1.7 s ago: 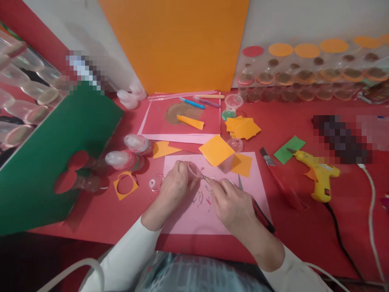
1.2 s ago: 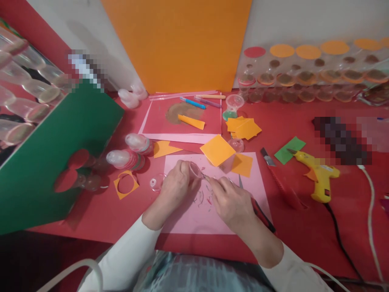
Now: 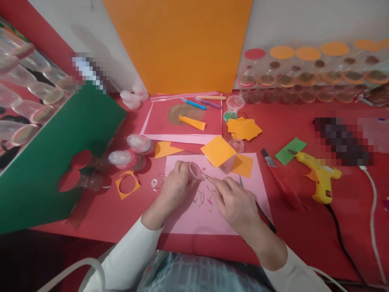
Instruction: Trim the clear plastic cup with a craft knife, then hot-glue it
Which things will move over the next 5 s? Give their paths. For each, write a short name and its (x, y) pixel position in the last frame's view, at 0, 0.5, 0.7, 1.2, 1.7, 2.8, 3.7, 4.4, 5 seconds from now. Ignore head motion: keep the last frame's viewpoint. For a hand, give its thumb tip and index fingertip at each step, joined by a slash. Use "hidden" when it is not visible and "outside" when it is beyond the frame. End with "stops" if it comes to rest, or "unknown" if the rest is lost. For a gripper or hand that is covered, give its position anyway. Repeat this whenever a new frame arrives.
clear plastic cup: (194, 172) (195, 172) (193, 172) (201, 183) (206, 188) (209, 191) (208, 195) (204, 196) (204, 197)
craft knife with a wooden handle: (211, 181) (210, 182) (215, 183) (224, 185) (226, 182) (222, 186) (221, 191) (227, 190) (226, 191)
left hand: (196, 178)/(191, 170) (195, 177)/(192, 172) (196, 177)/(191, 168) (205, 185)/(201, 173) (211, 192)/(208, 179) (214, 198)/(208, 181) (216, 205)/(210, 186) (217, 214)/(210, 190) (216, 214)/(210, 192)
right hand: (219, 187)/(211, 179) (217, 188)/(209, 180) (221, 187)/(213, 179) (212, 187)/(223, 194) (211, 189)/(215, 190) (217, 186)/(219, 191) (213, 190)/(227, 202) (213, 192)/(230, 204) (213, 196)/(232, 206)

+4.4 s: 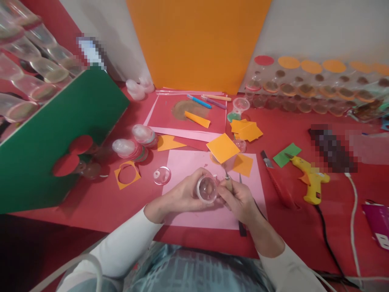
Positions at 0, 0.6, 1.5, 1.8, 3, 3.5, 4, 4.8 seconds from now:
clear plastic cup: (207, 190) (206, 190) (206, 198) (203, 189) (207, 187) (209, 187) stops
craft knife with a wooden handle: (229, 185) (228, 186) (228, 188) (226, 185) (221, 186) (221, 186) (223, 181) (226, 180)
left hand: (220, 206)/(213, 184) (218, 207)/(213, 186) (213, 224)/(213, 196) (213, 206)/(209, 186) (212, 195)/(208, 181) (211, 192)/(208, 181) (211, 190)/(208, 177) (216, 193)/(209, 179)
right hand: (216, 186)/(231, 199) (216, 190)/(233, 200) (213, 197)/(224, 210) (210, 195)/(224, 198) (215, 184)/(221, 194) (216, 185)/(218, 191) (217, 184)/(218, 187) (218, 183)/(223, 190)

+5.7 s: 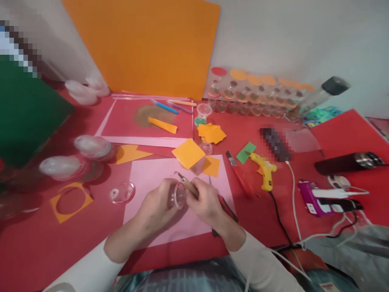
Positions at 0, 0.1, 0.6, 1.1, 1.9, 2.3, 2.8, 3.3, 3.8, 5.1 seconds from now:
clear plastic cup: (177, 195) (178, 196) (175, 194) (176, 198) (177, 201) (176, 197) (176, 202) (175, 209) (175, 202) (175, 203)
craft knife with a wooden handle: (190, 187) (191, 186) (189, 185) (186, 192) (197, 191) (193, 190) (195, 194) (198, 195) (191, 198) (192, 198)
left hand: (181, 194)/(178, 189) (182, 193)/(178, 189) (181, 196)/(176, 188) (179, 198)/(176, 189) (190, 211)/(179, 196) (185, 205)/(177, 193) (189, 215)/(180, 198) (186, 231)/(181, 204) (188, 217)/(179, 197) (187, 220)/(179, 200)
right hand: (187, 189)/(194, 196) (187, 189)/(196, 195) (184, 190)/(194, 196) (188, 196)/(190, 197) (188, 199)/(199, 204) (182, 197)/(197, 202) (184, 201)/(202, 205) (183, 209)/(193, 219) (179, 204)/(200, 207) (181, 201)/(200, 207)

